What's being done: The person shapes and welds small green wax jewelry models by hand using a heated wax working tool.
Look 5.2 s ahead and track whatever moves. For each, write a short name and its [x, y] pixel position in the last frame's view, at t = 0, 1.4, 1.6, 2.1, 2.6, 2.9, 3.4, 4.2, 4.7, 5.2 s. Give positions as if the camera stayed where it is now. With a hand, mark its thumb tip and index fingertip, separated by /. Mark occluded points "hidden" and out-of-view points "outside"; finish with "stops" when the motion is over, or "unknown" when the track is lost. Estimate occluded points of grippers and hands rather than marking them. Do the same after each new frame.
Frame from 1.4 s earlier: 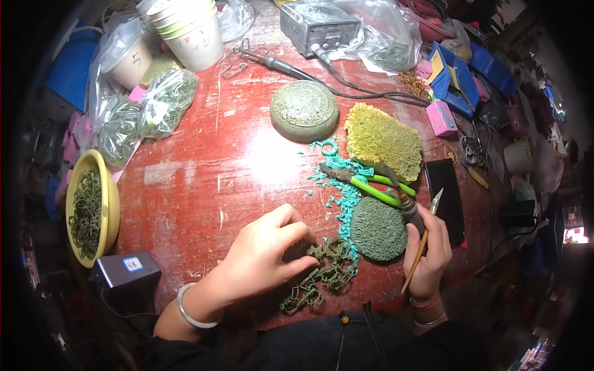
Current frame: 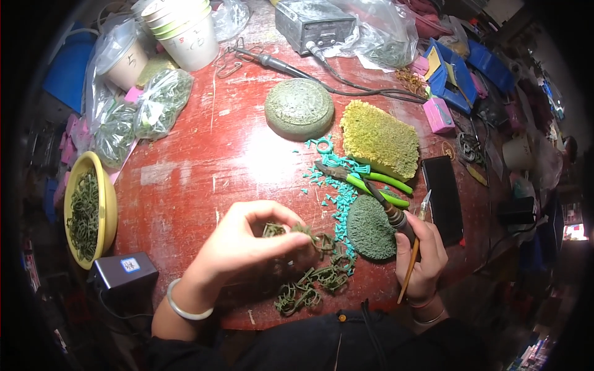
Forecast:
heated wax pen: [394, 216] [365, 245] [365, 245] [365, 245] [366, 244] [364, 245] [390, 227] [367, 244] stops
wooden-handled craft knife: [415, 248] [397, 267] [396, 266] [397, 266] [398, 267] [397, 266] [412, 255] [398, 267] stops
bunch of green wax ring models: [288, 233] [300, 228] stops
left hand: [303, 240]/[301, 228] [306, 237]/[312, 215] [306, 236]/[312, 215] [304, 236]/[312, 213] [303, 234]/[310, 212] [304, 235]/[310, 213] [302, 235]/[309, 214] [302, 236]/[311, 214] stops
right hand: [397, 234]/[407, 213] [369, 258]/[378, 235] [370, 258]/[377, 235] [370, 257]/[378, 235] [371, 257]/[379, 235] [370, 258]/[378, 235] [390, 242]/[400, 220] [372, 258]/[378, 234] stops

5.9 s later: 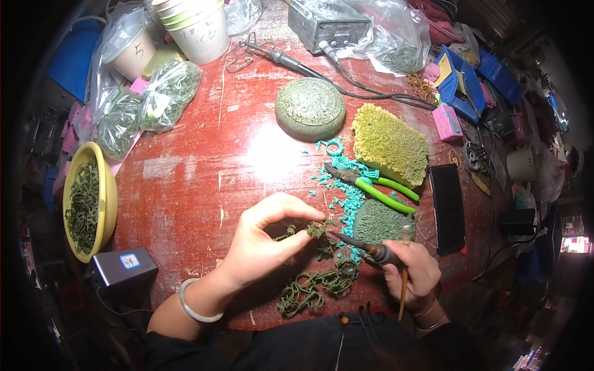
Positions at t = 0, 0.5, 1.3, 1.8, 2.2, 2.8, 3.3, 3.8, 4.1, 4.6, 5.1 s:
heated wax pen: [376, 251] [389, 246] [368, 252] [369, 252] [368, 252] [370, 251] [368, 252] [369, 253] [418, 209] [373, 251] [376, 248]
wooden-handled craft knife: [406, 273] [412, 269] [398, 273] [399, 273] [398, 273] [400, 272] [398, 273] [400, 273] [429, 246] [403, 273] [404, 271]
right hand: [382, 262]/[388, 240] [385, 260]/[399, 234] [373, 265]/[381, 241] [372, 264]/[380, 240] [372, 264]/[381, 241] [373, 264]/[381, 240] [372, 265]/[380, 241] [373, 265]/[381, 242] [418, 228]/[428, 208] [376, 264]/[385, 241] [378, 261]/[388, 238]

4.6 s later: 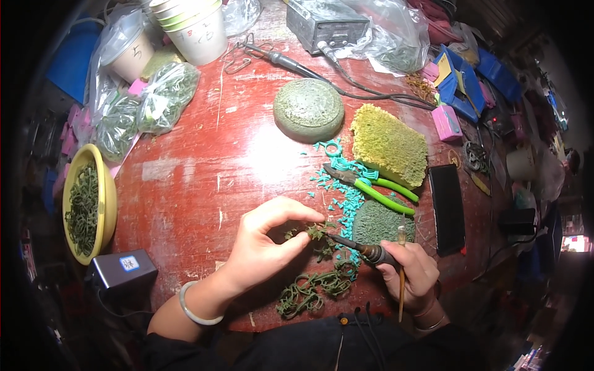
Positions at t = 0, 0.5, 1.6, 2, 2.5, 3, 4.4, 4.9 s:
heated wax pen: [372, 252] [375, 249] [372, 250] [373, 250] [390, 238] [392, 230] [418, 204] [411, 220]
wooden-handled craft knife: [402, 275] [403, 272] [401, 273] [403, 273] [412, 269] [412, 266] [426, 243] [428, 253]
bunch of green wax ring models: [306, 233] [308, 232] [307, 232] [307, 233] [291, 239] [251, 220] [301, 218] [305, 217]
left hand: [303, 237]/[315, 220] [305, 238]/[317, 220] [305, 237]/[318, 221] [305, 237]/[318, 221] [286, 246]/[295, 226] [261, 238]/[272, 218] [305, 229]/[313, 201] [303, 227]/[305, 199]
right hand: [375, 265]/[384, 242] [377, 262]/[387, 240] [377, 262]/[386, 242] [378, 262]/[387, 242] [390, 251]/[401, 233] [396, 243]/[404, 229] [420, 221]/[430, 207] [410, 236]/[421, 220]

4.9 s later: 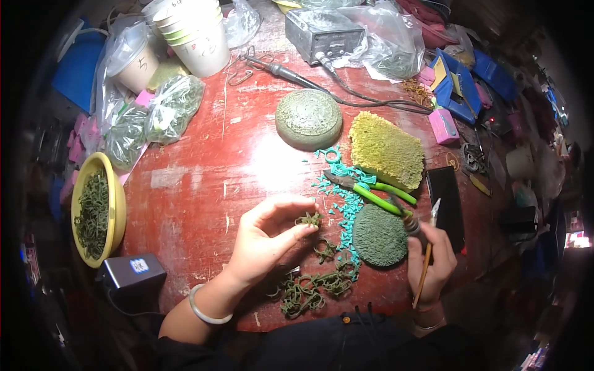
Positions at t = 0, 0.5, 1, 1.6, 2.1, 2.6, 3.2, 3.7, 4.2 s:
heated wax pen: [410, 222] [416, 216] [374, 249] [419, 209] [422, 210] [377, 249] [371, 252] stops
wooden-handled craft knife: [428, 253] [429, 251] [401, 271] [430, 245] [432, 247] [405, 271] stops
bunch of green wax ring models: [308, 221] [309, 227] [309, 229] [289, 235] [299, 237] [309, 235] stops
left hand: [307, 230]/[308, 204] [310, 239]/[308, 215] [308, 240]/[311, 213] [320, 244]/[322, 223] [318, 244]/[316, 228] [315, 244]/[320, 222] stops
right hand: [409, 237]/[420, 222] [420, 230]/[429, 214] [376, 262]/[385, 240] [421, 228]/[429, 209] [422, 229]/[431, 209] [378, 263]/[389, 239] [375, 264]/[384, 242] stops

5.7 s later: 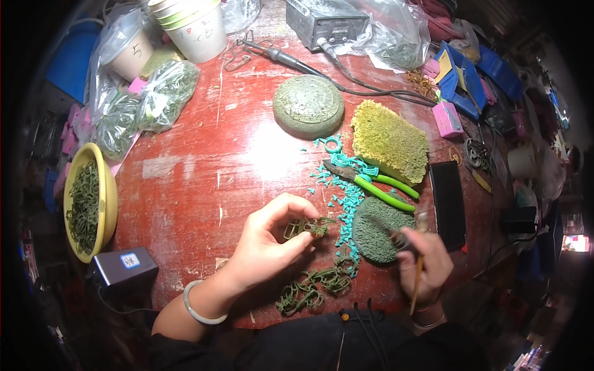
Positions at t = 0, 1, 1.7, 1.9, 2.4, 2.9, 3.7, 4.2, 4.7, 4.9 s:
heated wax pen: [399, 238] [368, 250] [368, 251] [376, 247] [384, 249] [368, 251] [366, 251] [376, 245] [370, 249] [370, 249]
wooden-handled craft knife: [419, 264] [401, 271] [401, 271] [405, 268] [408, 269] [398, 271] stops
right hand: [395, 250]/[406, 227] [371, 263]/[382, 239] [371, 263]/[382, 239] [380, 258]/[389, 236] [384, 259]/[394, 234] [371, 263]/[380, 238] [371, 264]/[379, 241] [377, 260]/[386, 236] [376, 261]/[384, 239] [376, 261]/[383, 240]

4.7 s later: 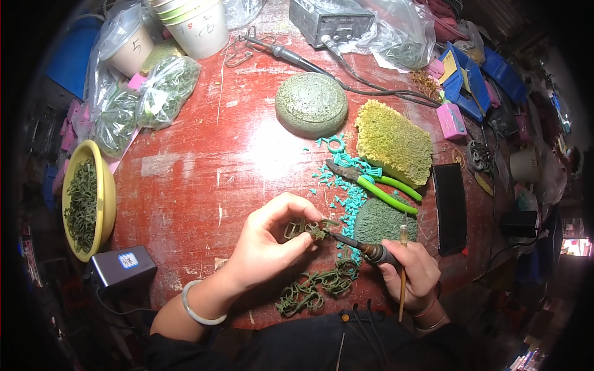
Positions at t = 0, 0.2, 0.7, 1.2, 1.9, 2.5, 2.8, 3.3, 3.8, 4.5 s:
heated wax pen: [373, 251] [373, 251] [374, 251] [396, 247] [427, 207] [426, 208] [423, 208] [423, 214] [374, 247] [371, 248]
wooden-handled craft knife: [403, 274] [403, 274] [404, 274] [416, 269] [435, 244] [434, 245] [433, 245] [434, 249] [403, 271] [402, 271]
bunch of green wax ring models: [307, 230] [307, 230] [308, 230] [302, 220] [281, 226] [287, 217] [295, 212] [297, 223] [306, 232] [305, 232]
left hand: [310, 238]/[316, 217] [310, 238]/[317, 218] [310, 238]/[316, 217] [305, 251]/[312, 204] [301, 234]/[297, 224] [304, 222]/[297, 213] [300, 218]/[298, 202] [315, 235]/[318, 206] [323, 243]/[325, 215] [321, 240]/[325, 214]
right hand: [378, 263]/[387, 242] [379, 263]/[386, 242] [379, 262]/[387, 242] [393, 258]/[403, 236] [429, 224]/[437, 207] [427, 225]/[436, 206] [424, 227]/[434, 207] [420, 230]/[431, 211] [379, 260]/[388, 237] [378, 261]/[386, 238]

